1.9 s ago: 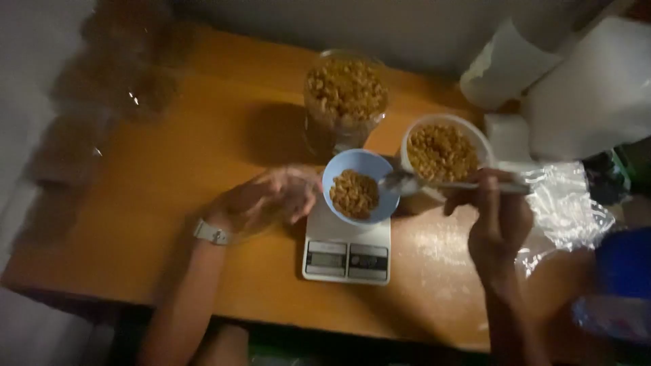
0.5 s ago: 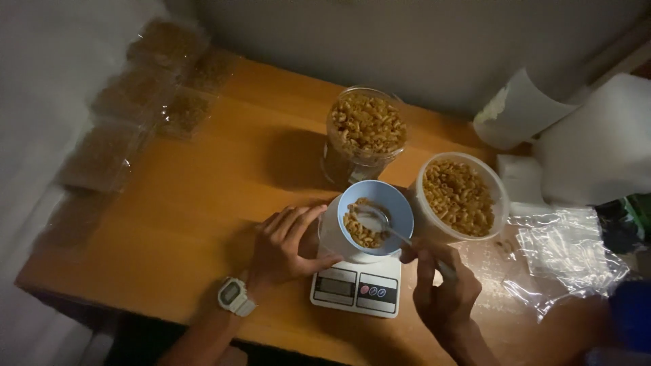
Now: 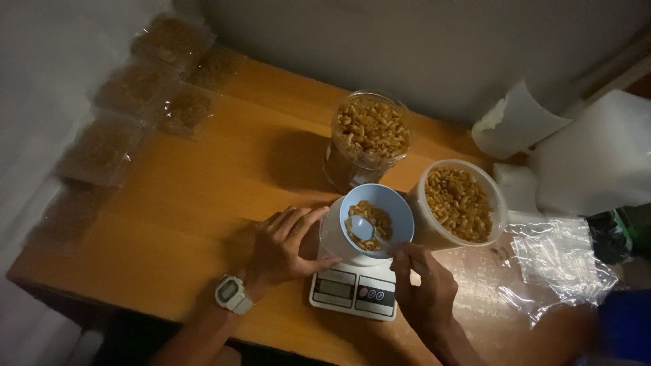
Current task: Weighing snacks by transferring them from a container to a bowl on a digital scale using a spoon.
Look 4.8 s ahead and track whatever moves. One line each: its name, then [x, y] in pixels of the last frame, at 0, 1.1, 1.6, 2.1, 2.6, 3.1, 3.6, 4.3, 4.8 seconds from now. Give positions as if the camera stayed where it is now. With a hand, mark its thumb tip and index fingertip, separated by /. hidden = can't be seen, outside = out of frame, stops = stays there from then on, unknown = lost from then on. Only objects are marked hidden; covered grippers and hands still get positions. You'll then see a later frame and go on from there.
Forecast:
metal spoon: [387, 246] [391, 255] [388, 256] [399, 252] [395, 253] [388, 259] [402, 245] [392, 253] [413, 244]
right hand: [405, 252]/[398, 251] [405, 258]/[397, 258] [405, 263]/[396, 259] [419, 255]/[407, 259] [410, 258]/[399, 259] [403, 263]/[396, 263] [424, 254]/[411, 265] [416, 264]/[406, 265] [428, 255]/[422, 257]

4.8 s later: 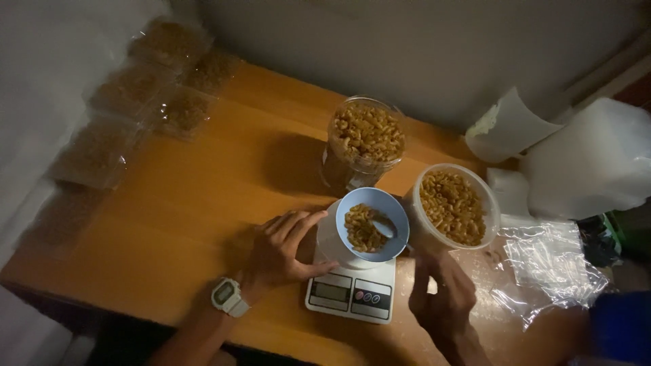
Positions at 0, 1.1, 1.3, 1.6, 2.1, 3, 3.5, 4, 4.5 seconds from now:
metal spoon: [409, 247] [385, 258] [391, 252] [400, 254] [393, 256] [390, 253] [389, 257] [388, 251] [388, 256]
right hand: [424, 258]/[418, 259] [407, 261]/[395, 263] [420, 262]/[402, 259] [420, 252]/[414, 269] [415, 258]/[405, 259] [410, 259]/[397, 259] [411, 262]/[397, 261] [408, 257]/[395, 259] [414, 267]/[400, 262]

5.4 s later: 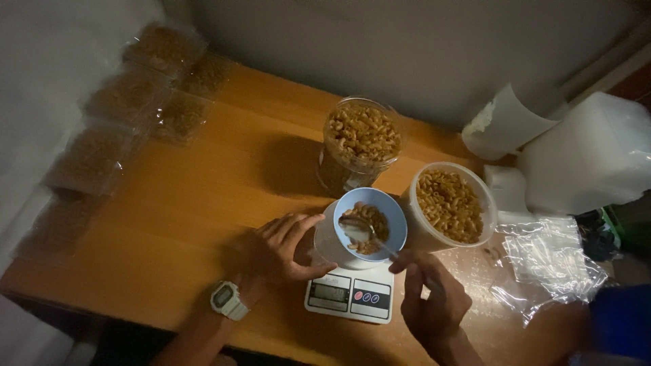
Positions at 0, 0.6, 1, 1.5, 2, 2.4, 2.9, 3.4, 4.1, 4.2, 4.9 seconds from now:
right hand: [419, 262]/[404, 266] [400, 258]/[388, 261] [411, 251]/[403, 261] [401, 257]/[391, 260] [415, 257]/[406, 259] [406, 254]/[394, 258] [405, 260]/[394, 258] [412, 254]/[398, 254] [407, 263]/[393, 263] [407, 259]/[397, 259] [405, 260]/[393, 263]

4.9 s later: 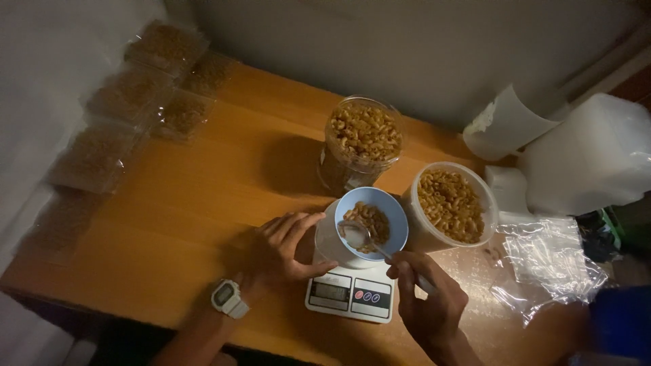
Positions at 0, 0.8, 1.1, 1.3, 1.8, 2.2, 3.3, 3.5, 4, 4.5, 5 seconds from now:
metal spoon: [386, 254] [386, 250] [383, 252] [380, 260] [392, 247] [382, 251] [389, 248] [385, 251] [384, 259] [411, 238] [410, 238]
right hand: [406, 260]/[394, 262] [403, 253]/[394, 254] [398, 256]/[391, 258] [397, 263]/[389, 268] [406, 251]/[400, 253] [397, 255]/[388, 255] [407, 252]/[395, 257] [403, 256]/[393, 257] [406, 259]/[393, 265] [431, 247]/[419, 241] [434, 242]/[422, 244]

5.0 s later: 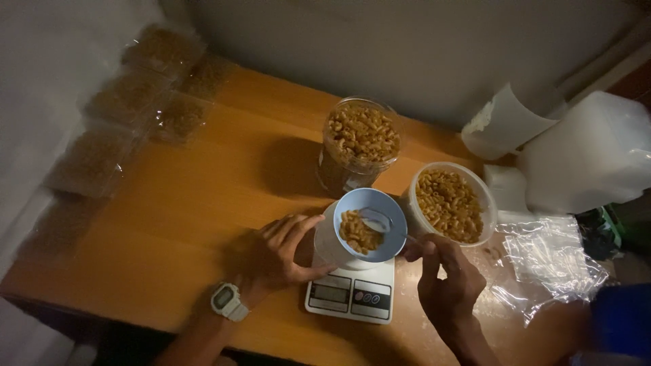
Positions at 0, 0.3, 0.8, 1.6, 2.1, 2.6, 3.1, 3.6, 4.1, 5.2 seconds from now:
metal spoon: [409, 239] [401, 244] [382, 258] [387, 245] [385, 257] [388, 253] [392, 255] [388, 242] [396, 245] [390, 256]
right hand: [433, 244]/[421, 245] [426, 249]/[414, 243] [405, 263]/[389, 260] [403, 249]/[396, 247] [406, 263]/[394, 258] [403, 253]/[395, 256] [426, 260]/[400, 267] [403, 247]/[397, 246] [413, 247]/[406, 253] [406, 253]/[397, 257]

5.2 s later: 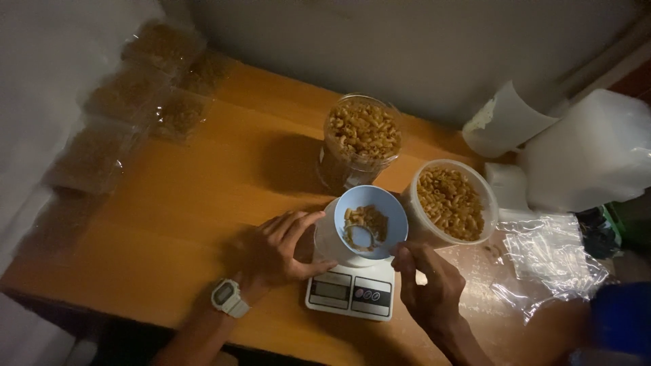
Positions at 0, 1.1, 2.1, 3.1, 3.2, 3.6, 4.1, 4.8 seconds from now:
metal spoon: [391, 253] [387, 251] [391, 256] [388, 247] [388, 252] [386, 254] [394, 250] [401, 245]
right hand: [407, 250]/[398, 254] [407, 252]/[398, 253] [412, 250]/[403, 257] [405, 251]/[400, 252] [407, 251]/[399, 254] [410, 256]/[398, 257] [413, 253]/[405, 260] [424, 246]/[410, 256]

